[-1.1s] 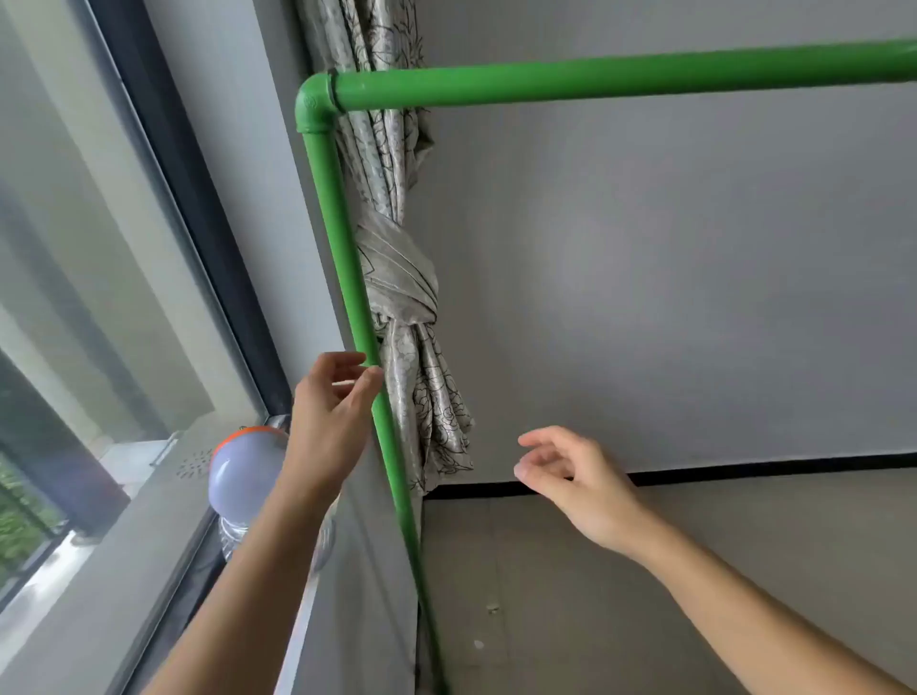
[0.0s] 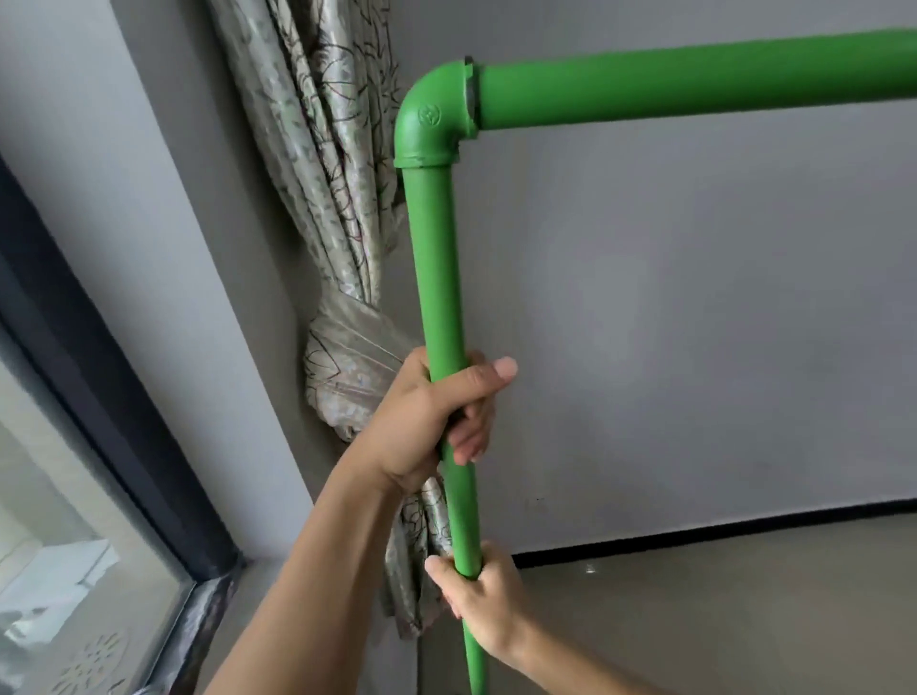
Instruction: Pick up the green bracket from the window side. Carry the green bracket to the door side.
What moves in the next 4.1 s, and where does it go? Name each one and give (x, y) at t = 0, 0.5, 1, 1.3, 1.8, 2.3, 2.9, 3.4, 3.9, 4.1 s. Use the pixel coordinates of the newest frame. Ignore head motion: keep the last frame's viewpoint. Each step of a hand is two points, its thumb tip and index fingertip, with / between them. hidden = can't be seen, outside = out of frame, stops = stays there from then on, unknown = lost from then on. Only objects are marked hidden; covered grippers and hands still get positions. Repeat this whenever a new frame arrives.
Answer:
green pipe rack (bracket): (441, 308) (751, 257) outside outside outside outside outside outside outside outside
left hand: (518, 371)/(466, 410) (834, 340)/(737, 352) outside outside outside outside outside outside outside outside
right hand: (427, 563)/(462, 603) (611, 517)/(645, 552) (826, 511)/(855, 539) outside outside outside outside outside outside outside

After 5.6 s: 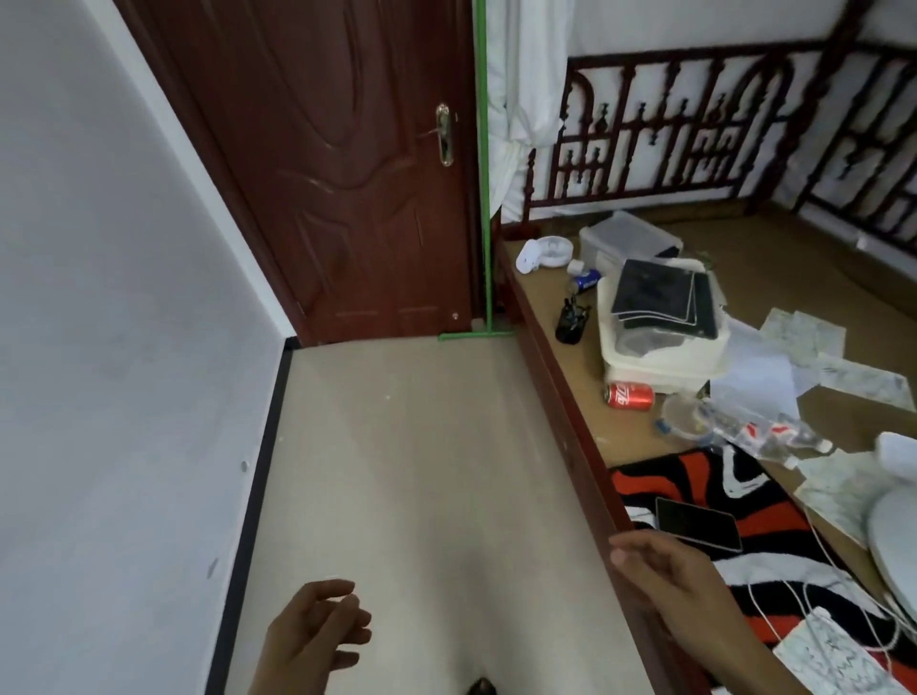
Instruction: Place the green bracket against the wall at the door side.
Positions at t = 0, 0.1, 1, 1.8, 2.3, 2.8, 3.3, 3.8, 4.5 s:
green pipe rack (bracket): (483, 143) (483, 143) (483, 143) (483, 143) (489, 133) (436, 142) (348, 142) (256, 168) (165, 217)
left hand: (354, 602)/(361, 594) (365, 514)/(370, 507) (414, 255)/(418, 254) (401, 164)/(404, 162) (394, 160)/(396, 158) (375, 111)/(378, 111) (357, 28)/(352, 29) (267, 41)/(262, 53) (180, 75)/(177, 86)
right hand: (612, 558)/(605, 550) (602, 493)/(595, 486) (535, 231)/(532, 227) (488, 125)/(491, 126) (466, 108)/(472, 120) (427, 115)/(433, 127) (357, 116)/(365, 125) (283, 133)/(293, 141) (215, 164)/(221, 169)

